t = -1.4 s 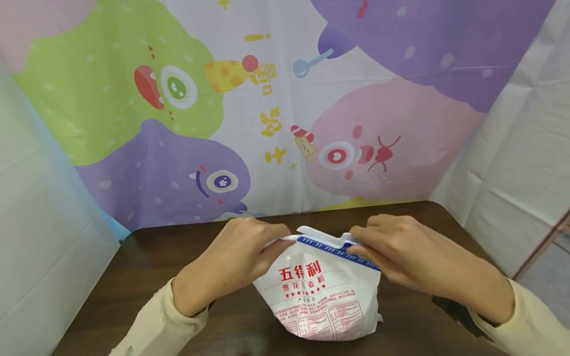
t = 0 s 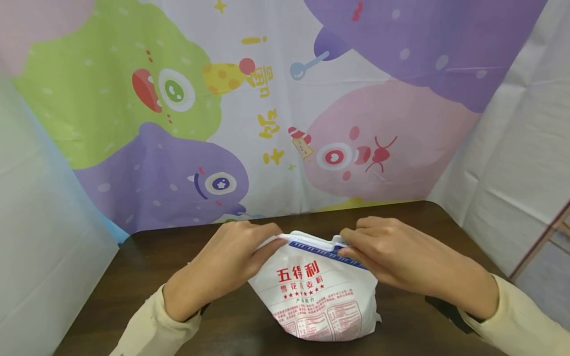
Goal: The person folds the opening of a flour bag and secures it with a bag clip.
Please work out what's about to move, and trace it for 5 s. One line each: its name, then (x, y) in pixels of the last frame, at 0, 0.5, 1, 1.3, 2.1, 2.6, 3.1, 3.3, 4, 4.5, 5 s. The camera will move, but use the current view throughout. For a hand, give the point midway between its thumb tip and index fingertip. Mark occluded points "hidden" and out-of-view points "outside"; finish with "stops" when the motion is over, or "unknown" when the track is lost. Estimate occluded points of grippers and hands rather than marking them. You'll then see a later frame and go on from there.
white flour bag with red print: (315, 292) (315, 291) (317, 291) (317, 291) (317, 290) (313, 285) (310, 277) stops
blue piano-pattern bag clip: (331, 249) (331, 252) (333, 254) (332, 252) (331, 253) (338, 245) (345, 241) stops
left hand: (279, 242) (284, 239) (287, 238) (287, 237) (286, 237) (291, 227) (294, 213) (293, 213) (277, 212) (272, 308) (294, 299)
right hand: (339, 250) (340, 253) (341, 256) (337, 251) (332, 249) (333, 241) (339, 230) (338, 229) (352, 232) (356, 288) (347, 300)

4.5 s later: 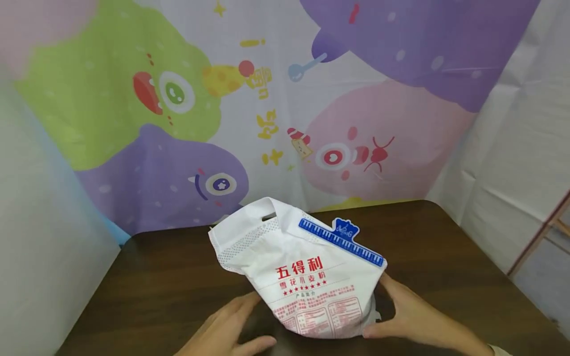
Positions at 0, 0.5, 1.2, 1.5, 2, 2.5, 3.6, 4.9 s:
blue piano-pattern bag clip: (342, 240) (342, 240) (344, 239) (343, 237) (343, 234) (344, 230) (342, 226) (344, 220)
left hand: (273, 306) (294, 298) (293, 302) (293, 302) (291, 299) (288, 296) (288, 297) (288, 288)
right hand: (356, 286) (346, 299) (346, 299) (347, 300) (346, 296) (347, 291) (347, 291) (346, 284)

